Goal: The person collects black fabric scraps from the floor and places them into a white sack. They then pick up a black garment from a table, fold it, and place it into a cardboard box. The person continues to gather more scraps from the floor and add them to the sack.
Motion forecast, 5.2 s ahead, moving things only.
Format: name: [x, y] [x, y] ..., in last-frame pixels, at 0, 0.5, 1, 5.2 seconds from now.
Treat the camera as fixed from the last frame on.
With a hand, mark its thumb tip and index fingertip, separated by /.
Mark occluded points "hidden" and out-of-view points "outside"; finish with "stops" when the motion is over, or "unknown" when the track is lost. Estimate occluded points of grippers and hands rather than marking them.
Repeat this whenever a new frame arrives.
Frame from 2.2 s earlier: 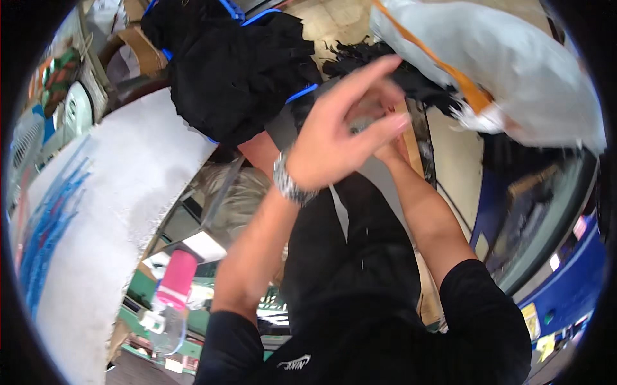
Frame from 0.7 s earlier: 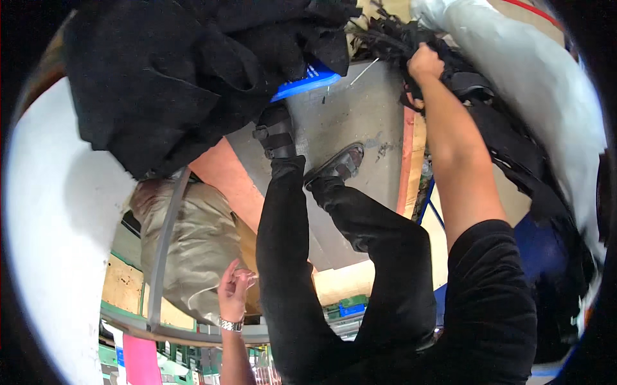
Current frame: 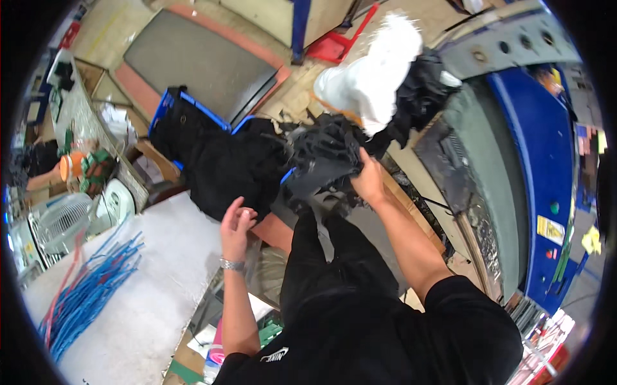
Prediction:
large bundle of black fabric offcuts: [326, 152] [411, 103] hidden [452, 5]
white woven sack: [371, 77] [371, 77] [371, 77] [356, 94]
left hand: [245, 213]/[241, 200] [210, 182]/[209, 167] [239, 149]/[237, 132] [371, 88]/[375, 107]
right hand: [353, 174]/[358, 147] [515, 144]/[526, 101] unknown

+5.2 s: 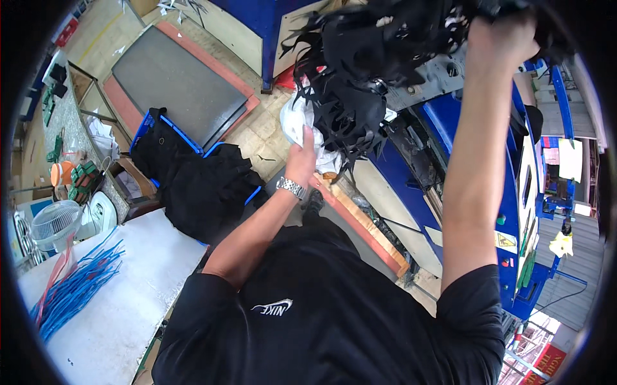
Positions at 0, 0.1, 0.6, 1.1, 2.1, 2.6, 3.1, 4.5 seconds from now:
large bundle of black fabric offcuts: [386, 48] [424, 48] [396, 119] [354, 104] [352, 107] [351, 112] [363, 115] [346, 120]
white woven sack: [304, 130] [311, 132] [300, 137] [304, 125] [303, 106] [320, 131] [313, 155] [293, 170]
left hand: [308, 128]/[314, 142] [307, 122]/[308, 146] [293, 126]/[302, 139] [303, 119]/[303, 139] [326, 141]/[322, 153] [325, 154]/[319, 164] [300, 155]/[304, 153] [290, 128]/[298, 123]

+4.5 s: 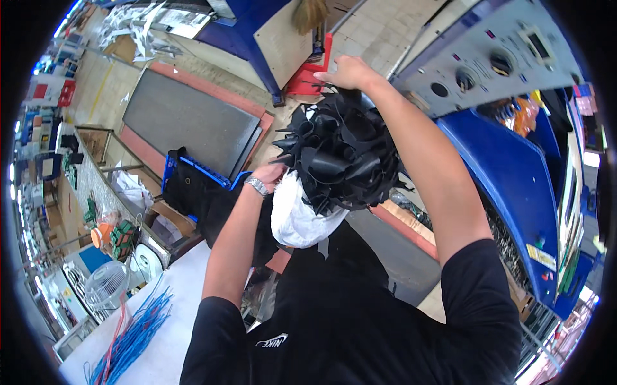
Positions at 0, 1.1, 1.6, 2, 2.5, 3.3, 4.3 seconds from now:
large bundle of black fabric offcuts: [342, 149] [362, 161] [361, 150] [381, 170] [335, 151] [370, 151] [356, 127]
white woven sack: [301, 214] [310, 156] [315, 180] [302, 178] [293, 178] [353, 138] [312, 160]
left hand: [288, 168]/[295, 160] [338, 89]/[342, 92] [340, 119]/[341, 116] [313, 119]/[314, 111] [316, 119]/[308, 108] [361, 222]/[383, 210] [322, 161]/[342, 160]
right hand: [318, 77]/[333, 66] [324, 156]/[326, 141] [299, 118]/[296, 112] [368, 216]/[374, 205] [382, 171]/[372, 165] [365, 183]/[362, 171] [333, 170]/[332, 166]

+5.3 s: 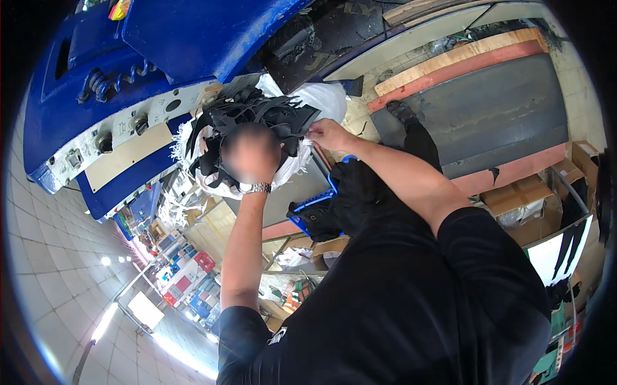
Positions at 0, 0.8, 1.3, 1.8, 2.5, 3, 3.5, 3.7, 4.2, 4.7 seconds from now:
large bundle of black fabric offcuts: [253, 130] [268, 134] [268, 134] [290, 116] [306, 90] [288, 139] [312, 130] [328, 121] [334, 120] hidden
white woven sack: [284, 166] [308, 176] [295, 187] [250, 210] [249, 197] [302, 179] [269, 198] [251, 210] [260, 197] [289, 152]
left hand: [277, 148]/[266, 136] [225, 178]/[206, 165] [286, 186]/[299, 194] [285, 195]/[310, 204] [308, 207]/[316, 217] [245, 141]/[254, 142] [208, 169]/[212, 171] [202, 180]/[203, 183] [205, 176]/[189, 171] [325, 181]/[344, 187]
right hand: [309, 135]/[313, 137] [335, 113]/[337, 114] [282, 121]/[266, 102] [312, 143]/[278, 143] [336, 123]/[319, 118] [270, 125]/[252, 117] [303, 122]/[302, 119] [310, 117]/[306, 109] [305, 118]/[284, 111] [330, 124]/[299, 118]

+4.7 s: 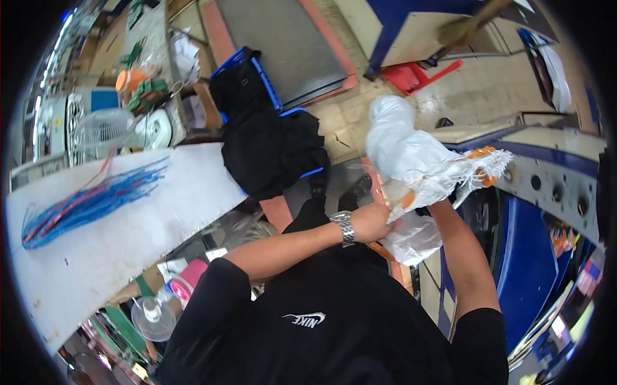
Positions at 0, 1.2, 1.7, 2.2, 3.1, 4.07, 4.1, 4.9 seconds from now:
white woven sack: [419, 173] [431, 158] stops
left hand: [400, 224]/[380, 225] [357, 224]/[358, 218] [362, 262]/[367, 253] [393, 272]/[392, 271] [422, 330]/[424, 322] [399, 338]/[400, 333] [399, 336]/[399, 331] [411, 344]/[412, 341]
right hand: [415, 195]/[424, 162] [412, 314]/[421, 317] [309, 319]/[304, 319] [320, 342]/[315, 340] [358, 381]/[355, 379] [353, 378]/[350, 369] [353, 381]/[351, 370] [375, 384]/[372, 384]

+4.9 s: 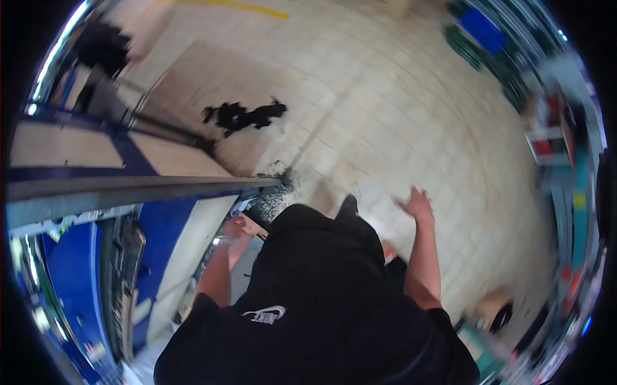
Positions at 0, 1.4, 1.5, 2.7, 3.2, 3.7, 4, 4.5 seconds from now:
small bunch of black fabric scraps: [243, 116] [243, 116] [233, 117] [246, 122] [244, 123] [227, 109] [213, 114] [212, 123]
left hand: [247, 225]/[248, 220] [288, 107]/[298, 103] [288, 113]/[293, 107] [265, 131]/[269, 134] [262, 126]/[272, 130] [274, 135]/[275, 138] [308, 131]/[310, 134] [346, 119]/[352, 120]
right hand: [396, 198]/[414, 187] [234, 117]/[226, 106] [233, 122]/[224, 111] [253, 117]/[236, 125] [261, 121]/[251, 129] [240, 109]/[229, 105] [211, 111]/[205, 102] [213, 126]/[204, 125]

